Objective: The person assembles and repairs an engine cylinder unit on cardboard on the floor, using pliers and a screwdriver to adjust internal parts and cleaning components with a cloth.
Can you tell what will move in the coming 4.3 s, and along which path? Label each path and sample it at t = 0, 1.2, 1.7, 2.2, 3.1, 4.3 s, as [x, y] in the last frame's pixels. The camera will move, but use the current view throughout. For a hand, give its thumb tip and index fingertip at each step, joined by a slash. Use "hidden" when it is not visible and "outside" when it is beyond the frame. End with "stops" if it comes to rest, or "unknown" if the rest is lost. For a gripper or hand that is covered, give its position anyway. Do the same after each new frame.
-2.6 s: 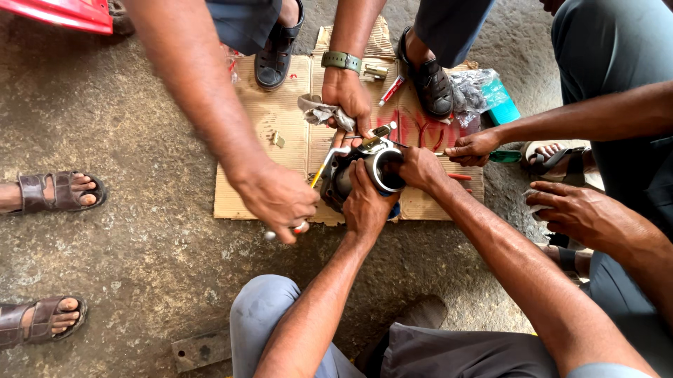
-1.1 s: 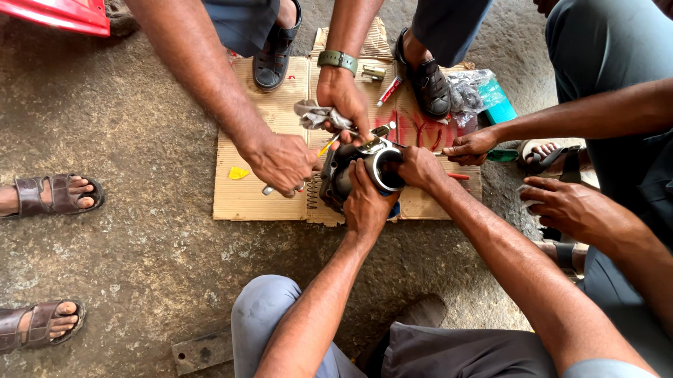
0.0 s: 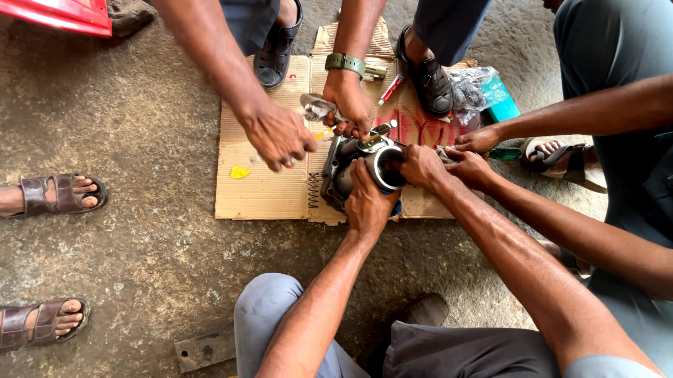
blue cloth: [396, 209] [396, 209] [396, 209] [396, 209] [379, 191] [344, 170]
left hand: [404, 184]/[360, 158] [404, 184]/[358, 158] [404, 187]/[361, 158] [403, 185]/[360, 158] [365, 164]/[360, 166] [344, 142]/[337, 138]
right hand: [389, 164]/[404, 166] [388, 164]/[403, 164] [388, 165]/[396, 158] [386, 162]/[396, 159] [396, 171]/[394, 176] [380, 148]/[368, 137]

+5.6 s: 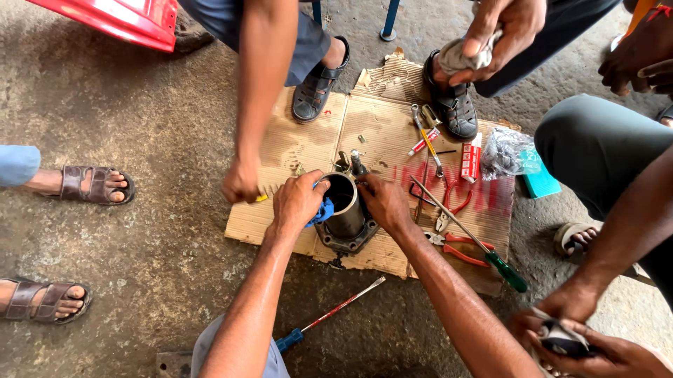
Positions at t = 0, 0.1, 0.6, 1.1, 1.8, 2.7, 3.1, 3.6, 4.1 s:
metal engine cylinder unit: [345, 210] [345, 209] [354, 211] [378, 211] [375, 209] [359, 225] [382, 243] stops
blue cloth: [322, 211] [323, 210] [337, 216] [386, 244] [384, 237] [395, 262] [438, 302] [334, 291] [440, 326]
blue-handled screwdriver: [327, 315] [327, 315] [327, 315] [327, 315] [327, 315] [327, 315] [327, 315] [327, 315] [458, 341]
left hand: [328, 182]/[323, 175] [329, 182]/[323, 174] [337, 188]/[332, 182] [379, 210]/[376, 205] [380, 213]/[373, 205] [399, 228]/[403, 229] [439, 288]/[447, 276] [363, 288]/[364, 286] [453, 301]/[439, 297]
right hand: [358, 185]/[360, 181] [358, 185]/[361, 180] [360, 170]/[370, 154] [399, 204]/[392, 177] [395, 201]/[404, 174] [395, 263]/[393, 256] [451, 295]/[447, 285] [432, 331]/[427, 325] [467, 326]/[461, 318]

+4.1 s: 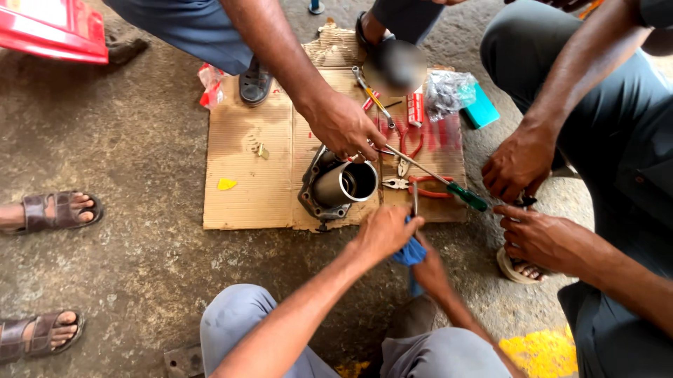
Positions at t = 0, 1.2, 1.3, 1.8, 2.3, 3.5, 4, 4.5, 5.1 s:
blue cloth: [409, 250] [325, 219] [319, 209] [330, 178] [324, 189] [330, 163] [332, 165] stops
blue-handled screwdriver: [415, 236] [397, 202] stops
left hand: [415, 225]/[403, 226] [325, 192]/[327, 189] [314, 177]/[319, 173] [331, 162]/[334, 163] [317, 160]/[317, 165] [356, 134]/[335, 153] [355, 139]/[342, 152] [354, 143]/[342, 154] [352, 144]/[342, 149]
right hand: [434, 248]/[428, 244] [356, 216]/[350, 220] [349, 205]/[343, 205] [332, 184]/[337, 170] [374, 152]/[371, 152] [367, 144]/[363, 154] [365, 146]/[360, 151] stops

